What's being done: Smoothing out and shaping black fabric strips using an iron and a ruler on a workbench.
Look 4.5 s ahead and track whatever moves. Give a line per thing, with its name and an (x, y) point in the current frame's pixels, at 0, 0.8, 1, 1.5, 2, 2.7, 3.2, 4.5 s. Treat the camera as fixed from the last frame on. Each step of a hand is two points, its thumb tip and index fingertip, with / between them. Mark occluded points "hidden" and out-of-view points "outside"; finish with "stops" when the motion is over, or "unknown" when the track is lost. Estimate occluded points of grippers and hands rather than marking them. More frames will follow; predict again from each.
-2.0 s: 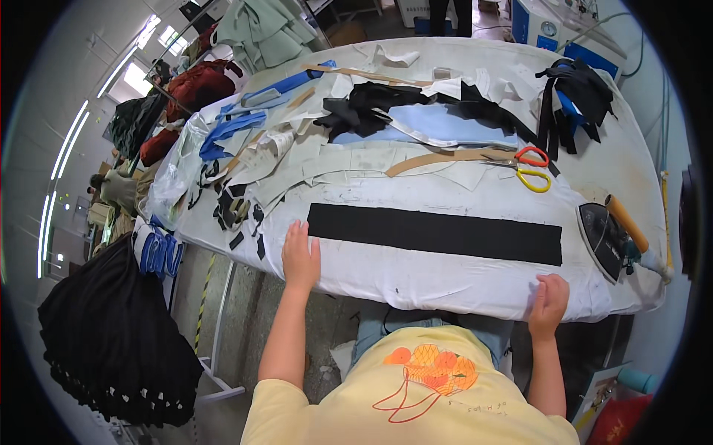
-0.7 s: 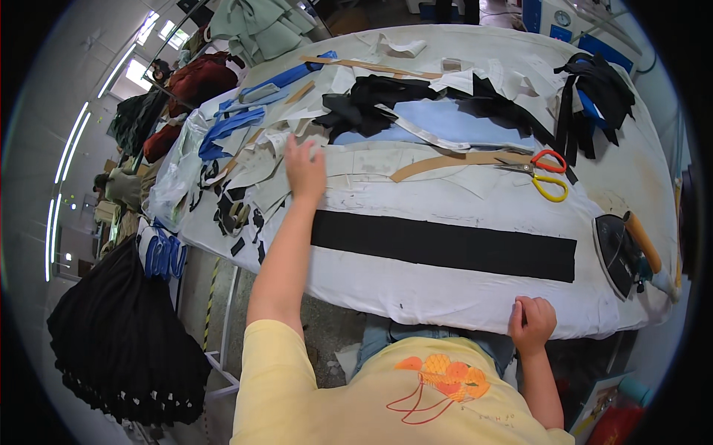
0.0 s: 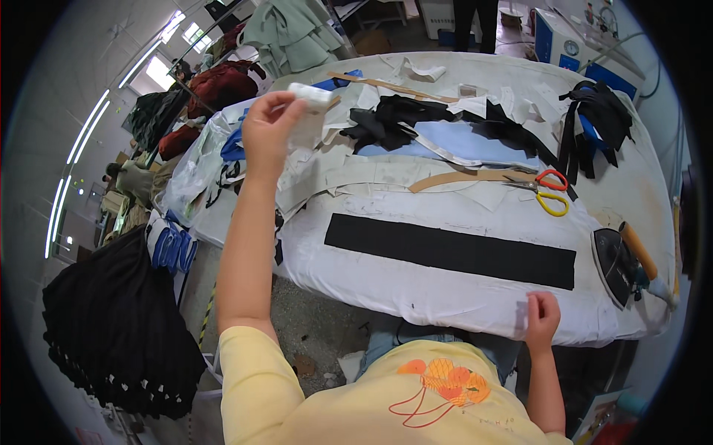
white paper template strip with printed marks: (309, 111) (467, 279) (468, 275) (485, 264) (483, 256) (499, 199) (467, 186) (480, 254)
left hand: (300, 104)/(295, 98) (366, 299)/(388, 254) (363, 279)/(377, 246) (358, 237)/(356, 232) (370, 227)/(362, 224) (311, 168)/(330, 183) (428, 201)/(434, 181) (341, 216)/(349, 205)
right hand: (527, 300)/(527, 299) (550, 244)/(532, 226) (549, 254)/(536, 253) (566, 275)/(564, 279) (564, 267)/(571, 279) (586, 235)/(581, 242) (485, 275)/(477, 229) (561, 270)/(566, 281)

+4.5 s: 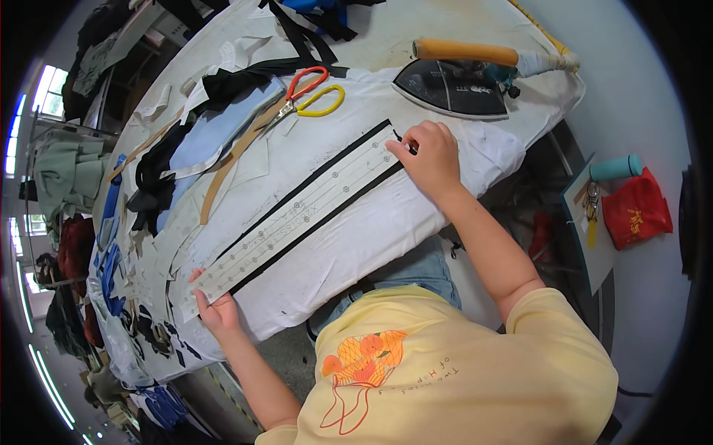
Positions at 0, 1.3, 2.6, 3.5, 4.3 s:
white paper template strip with printed marks: (295, 217) (294, 219) (279, 234) (269, 243) (278, 233)
left hand: (192, 288)/(191, 272) (193, 287)/(190, 272) (193, 294)/(187, 285) (228, 277)/(209, 265) (223, 288)/(202, 283)
right hand: (395, 146)/(410, 150) (401, 142)/(414, 146) (328, 254)/(299, 220) (335, 246)/(304, 217) (415, 186)/(389, 158)

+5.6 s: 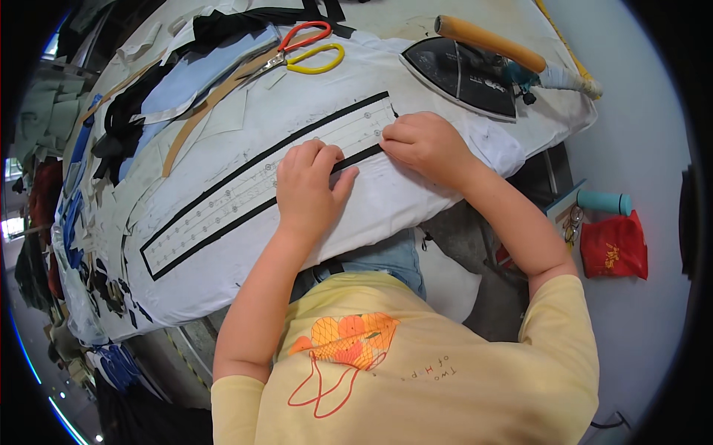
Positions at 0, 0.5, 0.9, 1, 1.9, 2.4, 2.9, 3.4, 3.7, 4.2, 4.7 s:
white paper template strip with printed marks: (265, 181) (265, 183) (264, 184) (264, 185) (260, 186) (265, 183) (265, 182) (255, 186) (256, 188) (260, 181) (247, 187)
long black fabric strip: (270, 202) (271, 202) (271, 202) (271, 202) (262, 209) (265, 206) (265, 204) (267, 203) (266, 205) (299, 181) (287, 188)
black iron with wooden handle: (470, 71) (470, 71) (470, 71) (470, 71) (470, 71) (470, 71) (462, 67) (453, 120) (431, 139) (399, 150) (337, 179)
left hand: (352, 175)/(339, 161) (353, 172)/(340, 160) (355, 171)/(340, 160) (355, 170)/(339, 160) (335, 167)/(322, 165) (341, 174)/(366, 149) (341, 166)/(372, 139) (347, 167)/(373, 140) (343, 165)/(359, 139) (303, 188)/(287, 184) (283, 194)/(269, 188)
right hand: (395, 152)/(394, 147) (398, 153)/(396, 146) (393, 144)/(392, 136) (396, 149)/(395, 143) (396, 142)/(405, 132) (399, 133)/(409, 125) (452, 56)/(461, 41) (470, 112)/(474, 90) (437, 144)/(443, 114) (402, 153)/(410, 126) (344, 181)/(347, 153)

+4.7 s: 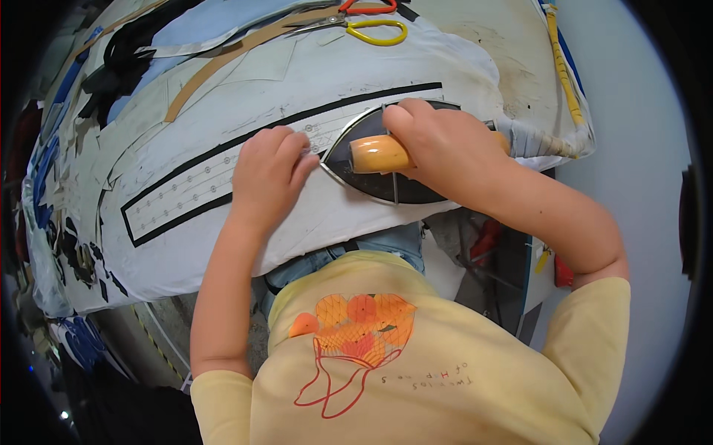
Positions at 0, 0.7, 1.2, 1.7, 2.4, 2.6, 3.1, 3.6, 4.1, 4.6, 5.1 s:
white paper template strip with printed marks: (278, 147) (256, 157) (236, 167) (232, 170) (231, 167) (222, 170) (197, 173) (189, 179) (147, 202) (147, 204) (144, 208)
long black fabric strip: (319, 155) (259, 177) (243, 184) (240, 189) (224, 192) (208, 201) (186, 168) (169, 180) (131, 208) (128, 211) (123, 219)
black iron with wooden handle: (388, 156) (315, 178) (313, 181) (316, 183) (241, 208) (230, 209) (167, 246) (160, 249) (123, 278) (123, 276) (117, 286)
left hand: (312, 161)/(299, 152) (260, 181)/(249, 171) (213, 203)/(214, 184) (130, 244)/(125, 231) (221, 186)/(208, 182) (198, 210)/(182, 203) (177, 207)/(165, 205) (153, 228)/(142, 228) (145, 231)/(132, 225) (144, 231)/(136, 232) (141, 230)/(127, 225)
right hand: (393, 159)/(403, 132) (329, 198)/(333, 159) (332, 191)/(339, 152) (336, 188)/(344, 150) (271, 211)/(275, 171) (260, 212)/(266, 172) (203, 237)/(202, 201) (195, 237)/(195, 199) (155, 252)/(152, 216) (158, 247)/(155, 213) (152, 250)/(146, 217)

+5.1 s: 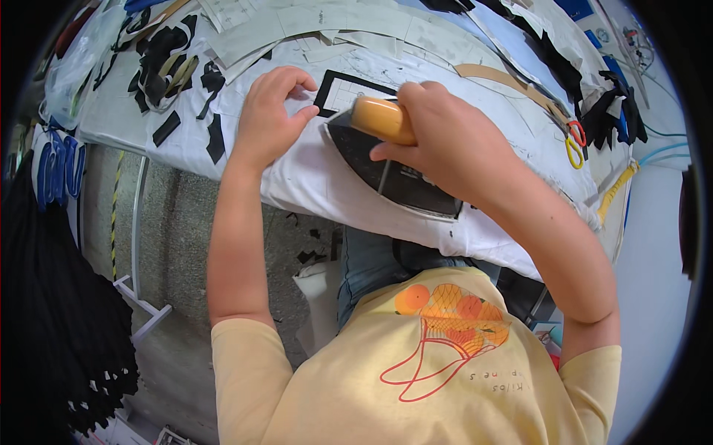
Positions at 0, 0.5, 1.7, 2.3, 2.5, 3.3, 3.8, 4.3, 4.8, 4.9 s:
white paper template strip with printed marks: (350, 96) hidden (494, 167) (509, 171) (507, 171) (507, 175) (498, 170) (501, 168) (484, 162) (482, 160)
long black fabric strip: (371, 86) hidden (525, 196) (540, 202) (539, 203) (544, 207) (534, 201) (537, 202) (516, 188) (515, 187)
black iron with wooden handle: (384, 150) (368, 133) (628, 255) (628, 255) (628, 255) (628, 255) (612, 241) (609, 232) (606, 230) (604, 225)
left hand: (312, 108)/(308, 89) (251, 72)/(247, 64) (531, 191)/(542, 175) (542, 184)/(546, 179) (544, 186)/(546, 181) (546, 200)/(559, 198) (545, 212)/(561, 200) (546, 214)/(558, 201) (518, 184)/(532, 178) (516, 186)/(532, 180)
right hand: (380, 149)/(410, 116) (326, 122)/(351, 88) (588, 217)/(600, 209) (556, 217)/(560, 212) (557, 214)/(561, 211) (558, 222)/(565, 206) (606, 220)/(614, 219) (585, 206)/(595, 198) (584, 210)/(592, 199) (580, 205)/(588, 194)

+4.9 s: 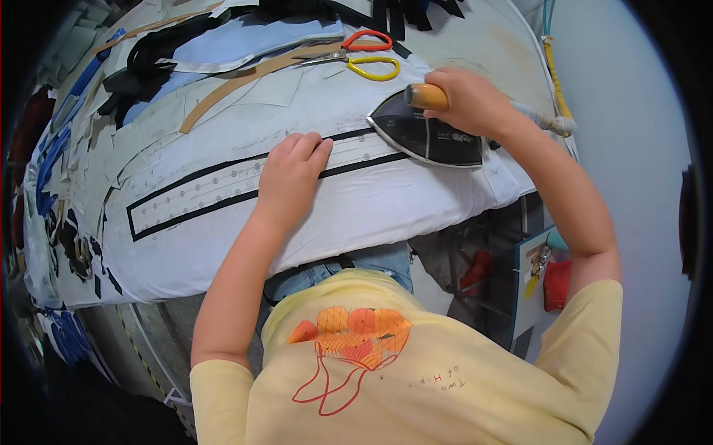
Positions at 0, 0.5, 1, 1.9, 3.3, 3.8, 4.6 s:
white paper template strip with printed marks: (254, 177) (281, 170) (256, 178) (221, 189) (218, 189) (191, 201) (161, 212)
long black fabric strip: (253, 195) (284, 187) (260, 195) (230, 201) (226, 202) (208, 210) (179, 220)
black iron with wooden handle: (427, 125) (364, 132) (280, 153) (189, 192) (183, 194) (152, 207) (125, 224)
left hand: (316, 164)/(329, 144) (254, 169)/(267, 149) (213, 177)/(226, 157) (182, 190)/(186, 178) (187, 197)/(193, 181) (163, 201)/(164, 188) (136, 224)/(137, 204)
right hand: (428, 114)/(431, 92) (380, 124)/(382, 105) (313, 135)/(312, 116) (252, 148)/(252, 129) (252, 148)/(252, 126) (205, 169)/(203, 144) (168, 186)/(164, 160)

